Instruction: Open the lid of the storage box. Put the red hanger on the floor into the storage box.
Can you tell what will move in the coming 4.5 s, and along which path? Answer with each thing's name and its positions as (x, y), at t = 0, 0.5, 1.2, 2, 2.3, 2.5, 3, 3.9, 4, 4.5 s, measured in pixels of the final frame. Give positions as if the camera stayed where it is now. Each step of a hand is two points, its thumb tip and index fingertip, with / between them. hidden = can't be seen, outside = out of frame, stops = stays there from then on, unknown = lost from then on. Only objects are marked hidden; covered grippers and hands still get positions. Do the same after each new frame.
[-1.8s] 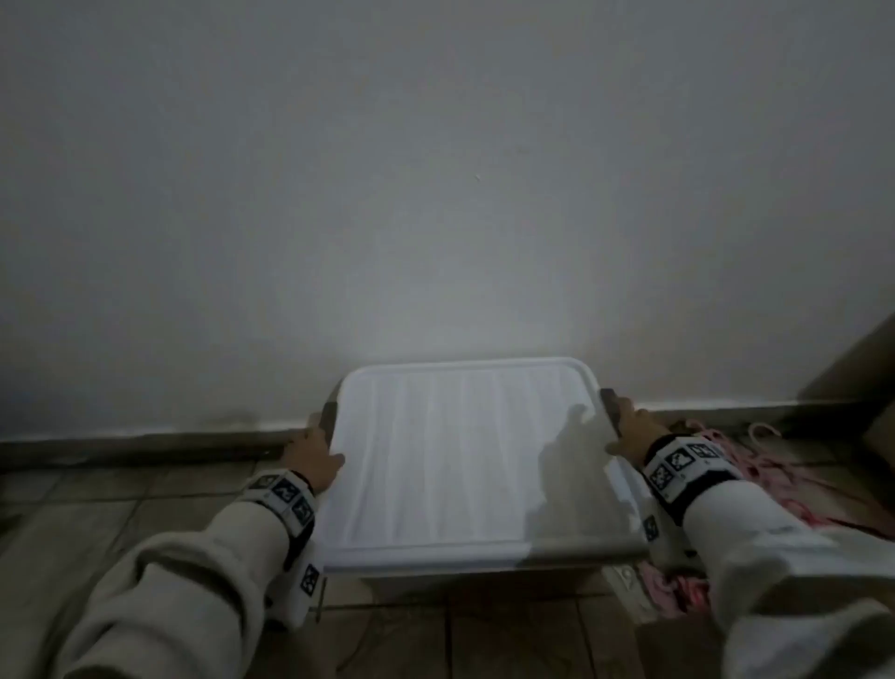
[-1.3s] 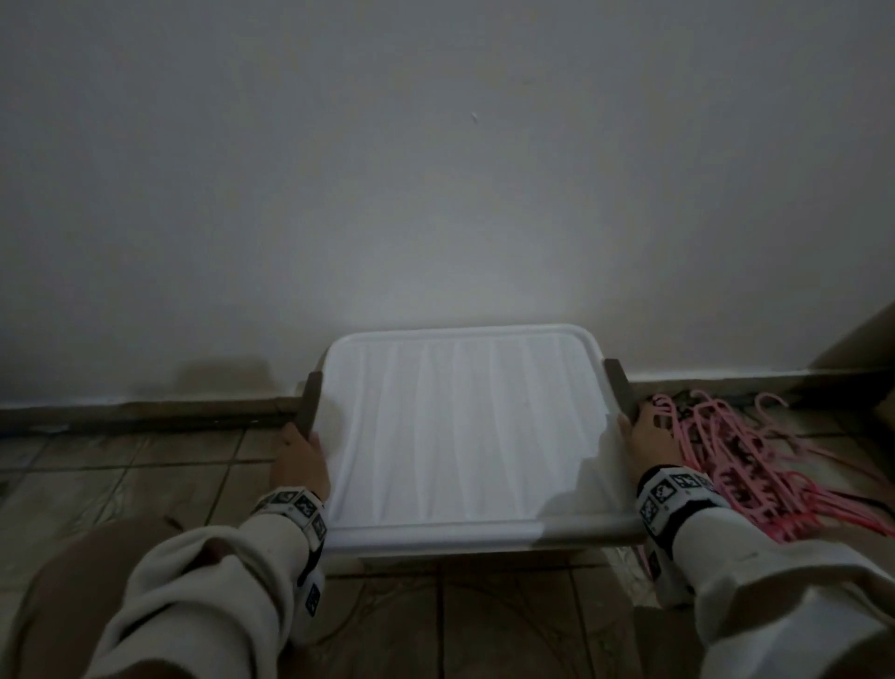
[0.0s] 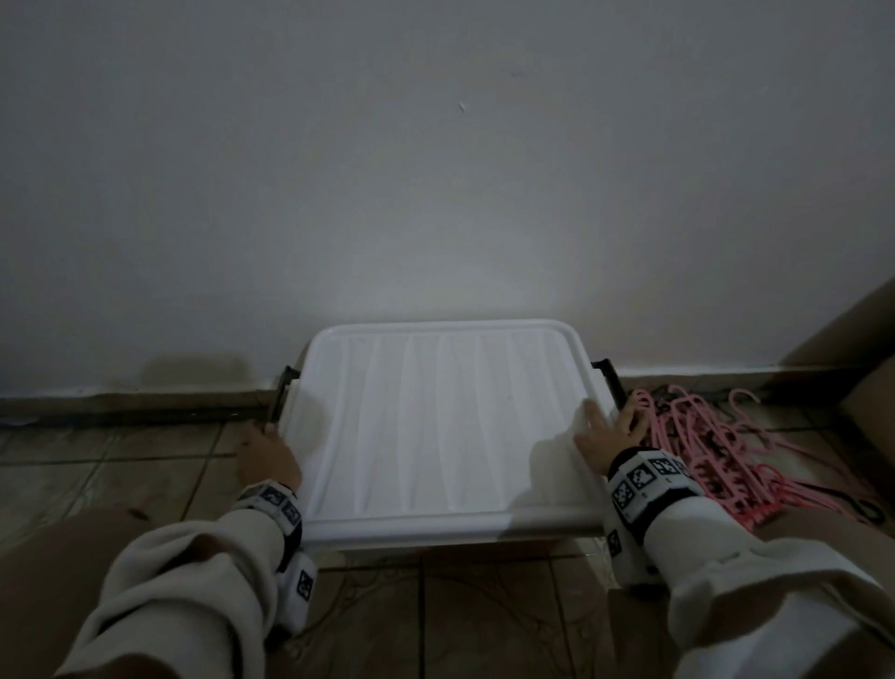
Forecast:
white plastic box lid: (445, 424) (443, 424) (443, 440) (449, 339) (442, 282) (446, 263) (437, 276) (446, 304) stops
left hand: (264, 429)/(254, 436) (293, 437)/(279, 427) (273, 471)/(266, 467) (254, 337)/(260, 344) (244, 211)/(246, 240) (252, 186)/(239, 224) (307, 204)/(280, 253) (361, 281)/(330, 281) (392, 277)/(363, 269) (719, 442)/(704, 406)
right hand: (576, 432)/(586, 399) (574, 435)/(608, 401) (613, 447)/(612, 443) (642, 304)/(637, 302) (625, 221)/(639, 241) (604, 192)/(637, 205) (544, 211)/(581, 223) (558, 303)/(590, 287) (574, 311)/(605, 291) (854, 570)/(871, 540)

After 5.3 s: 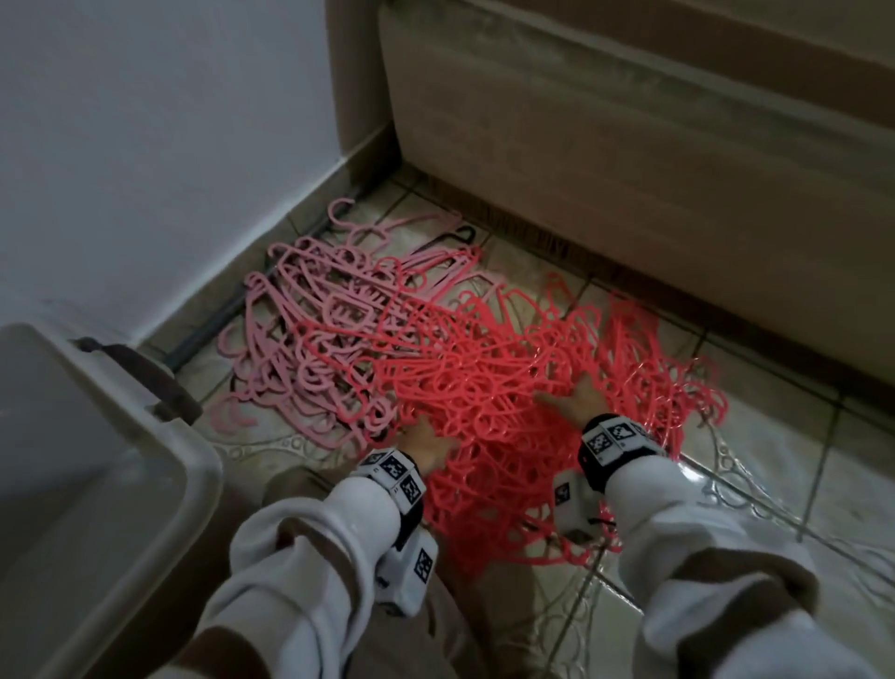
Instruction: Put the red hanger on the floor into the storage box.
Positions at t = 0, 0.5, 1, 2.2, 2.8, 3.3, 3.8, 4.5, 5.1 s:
bunch of red hangers: (482, 371) (478, 367) (484, 351) (485, 103) hidden hidden outside outside outside
red plastic hanger: hidden hidden hidden hidden hidden hidden hidden (129, 398) (159, 405)
left hand: (475, 431)/(428, 414) (481, 417)/(446, 421) (484, 405)/(444, 398) (439, 254)/(445, 241) outside unknown
right hand: (526, 393)/(573, 378) (516, 406)/(550, 390) (535, 393)/(558, 374) (572, 245)/(584, 234) outside unknown

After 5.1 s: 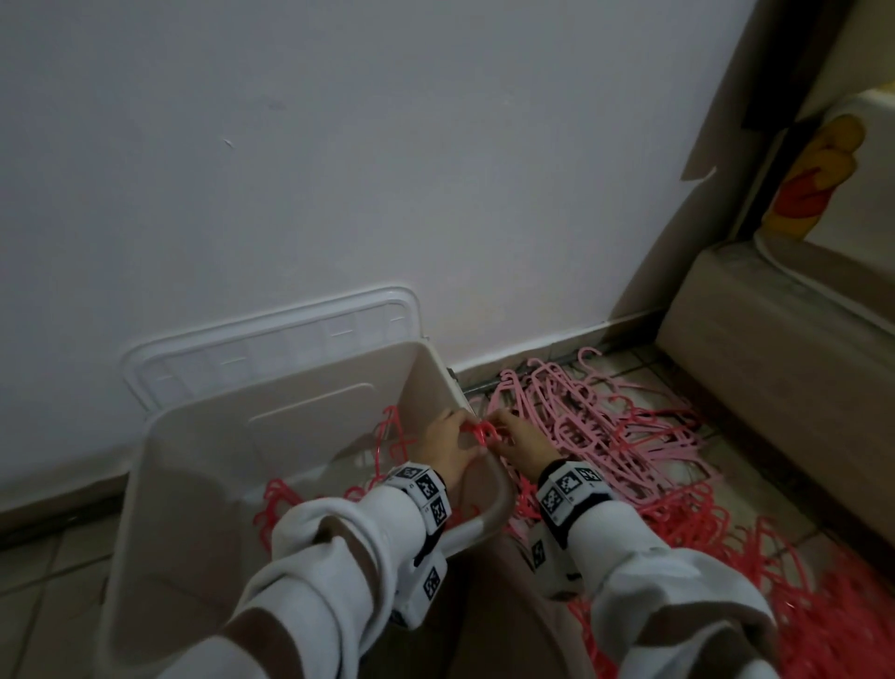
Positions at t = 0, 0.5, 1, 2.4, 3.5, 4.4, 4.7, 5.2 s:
red plastic hanger: (485, 434) (488, 448) (489, 421) (672, 299) (550, 128) (356, 360) (344, 472) (344, 483)
red plastic hanger: hidden hidden hidden (595, 436) (478, 317) (326, 462) hidden hidden
left hand: (487, 446)/(480, 424) (492, 458)/(483, 443) (472, 435)/(471, 422) (640, 488)/(580, 404) (510, 258)/(503, 236) (304, 427)/(328, 414) (227, 448)/(240, 442) (248, 474)/(261, 462)
right hand: (482, 440)/(480, 427) (481, 450)/(481, 443) (489, 409)/(506, 420) (774, 172)/(748, 185) (647, 22)/(621, 2) (390, 326)/(385, 321) (387, 459)/(365, 444) (372, 464)/(362, 445)

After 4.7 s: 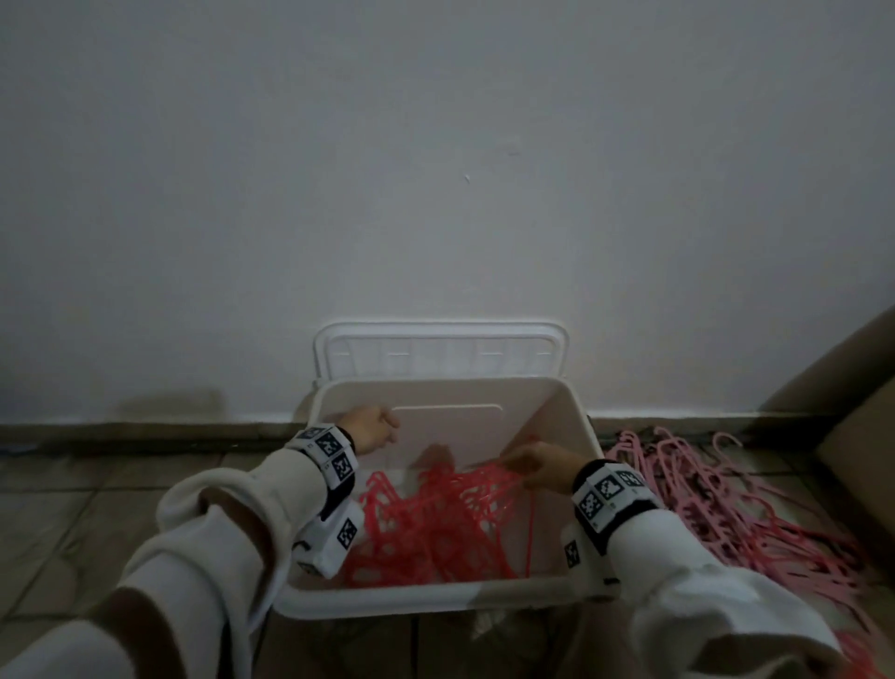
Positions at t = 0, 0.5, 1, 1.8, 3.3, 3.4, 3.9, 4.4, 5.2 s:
red plastic hanger: hidden hidden hidden hidden (426, 456) (416, 454) (408, 458) (418, 422) (416, 409)
left hand: (388, 429)/(396, 427) (411, 458)/(418, 451) (420, 474)/(426, 469) (407, 509)/(405, 500) (410, 442)/(415, 458) (397, 443)/(401, 454) (394, 446)/(399, 457) (401, 408)/(409, 425) (398, 396)/(410, 409)
right hand: (519, 484)/(498, 463) (513, 485)/(502, 464) (496, 489)/(486, 470) (471, 480)/(471, 468) (484, 450)/(480, 431) (492, 459)/(492, 444) (466, 493)/(469, 485) (467, 448)/(462, 452) (479, 451)/(466, 448)

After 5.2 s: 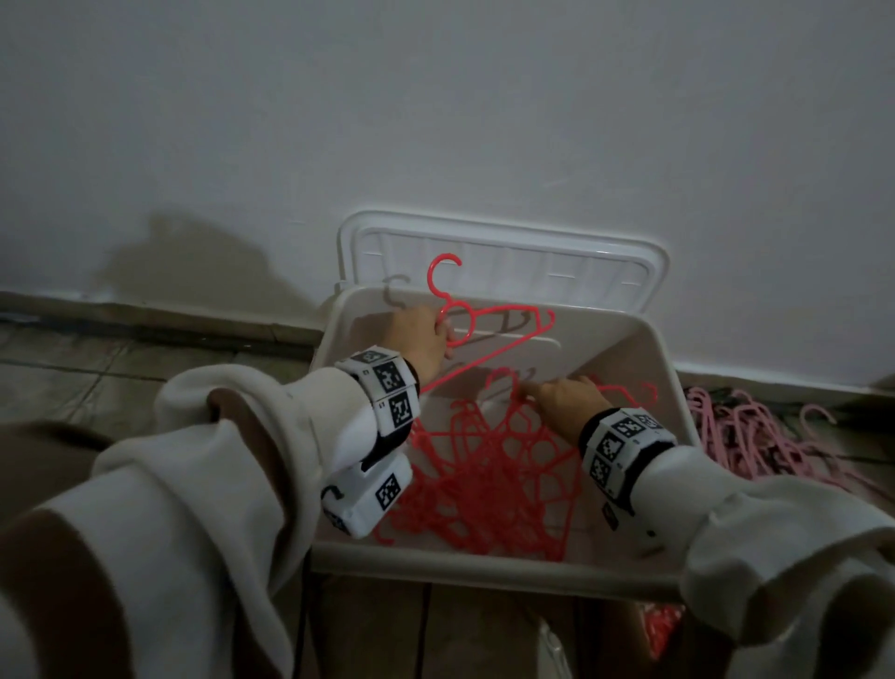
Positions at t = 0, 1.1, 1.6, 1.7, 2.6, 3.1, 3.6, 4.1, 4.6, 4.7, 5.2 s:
red plastic hanger: (461, 336) (431, 381) (437, 380) (431, 377) (438, 357) (456, 354) (434, 352) (403, 337) (420, 345) (424, 343) (394, 347)
red plastic hanger: (531, 420) (556, 380) (536, 370) (520, 381) (533, 376) (499, 369) (460, 384) (493, 363) (495, 365) (476, 362) (438, 366)
left hand: (440, 317)/(454, 335) (467, 434)/(415, 374) (437, 408)/(430, 404) (436, 406)/(427, 400) (434, 336)/(443, 361) (460, 333)/(468, 353) (456, 333)/(446, 362) (406, 306)/(406, 335) (425, 308)/(431, 346) (430, 315)/(437, 343) (390, 323)/(402, 351)
right hand: (531, 395)/(513, 388) (575, 352)/(557, 345) (543, 338)/(519, 324) (531, 355)/(502, 342) (538, 362)/(524, 360) (497, 355)/(502, 352) (463, 354)/(463, 361) (487, 317)/(469, 334) (484, 331)/(482, 357) (463, 332)/(463, 357) (420, 334)/(426, 363)

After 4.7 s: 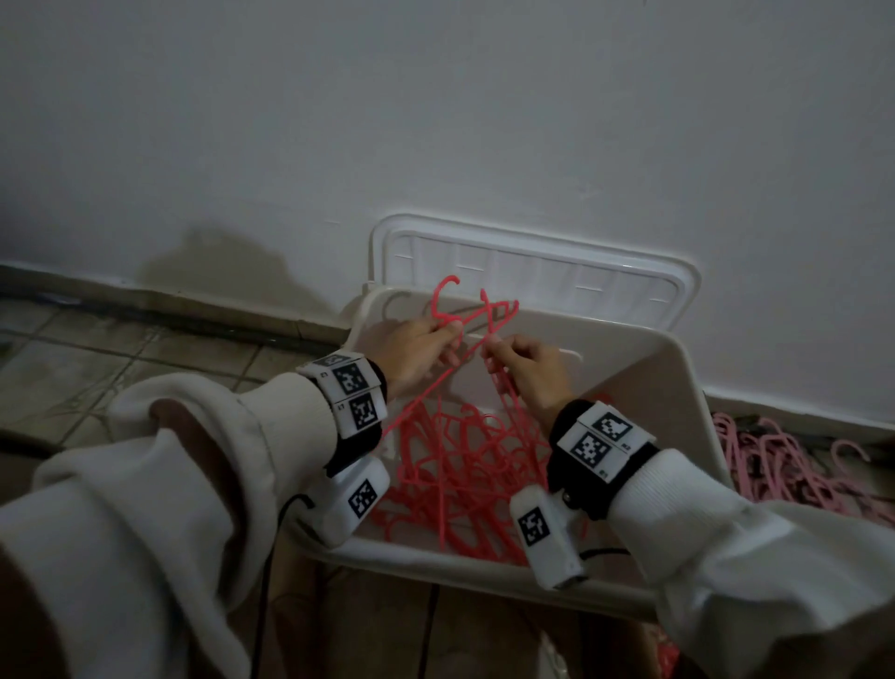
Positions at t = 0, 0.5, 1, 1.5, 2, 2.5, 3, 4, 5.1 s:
red plastic hanger: (450, 344) (420, 347) (419, 343) (398, 352) (416, 351) (418, 354) (467, 379) (473, 391) (419, 380)
red plastic hanger: (501, 367) (462, 368) (428, 346) (406, 354) (424, 353) (424, 356) (474, 382) (480, 394) (426, 383)
red plastic hanger: hidden hidden hidden hidden (498, 443) (540, 402) (584, 404) (572, 403) (528, 403)
left hand: (458, 318)/(463, 345) (417, 323)/(428, 351) (440, 361)/(449, 347) (393, 351)/(405, 347) (404, 353)/(421, 349) (431, 351)/(427, 367) (486, 412)/(463, 405) (474, 408)/(464, 390) (444, 387)/(423, 398)
right hand: (489, 337)/(488, 360) (446, 336)/(451, 364) (422, 335)/(413, 349) (441, 469)/(457, 471) (509, 430)/(506, 431) (562, 375)/(561, 381) (616, 378)/(607, 392) (597, 387)/(591, 403) (538, 374)/(541, 394)

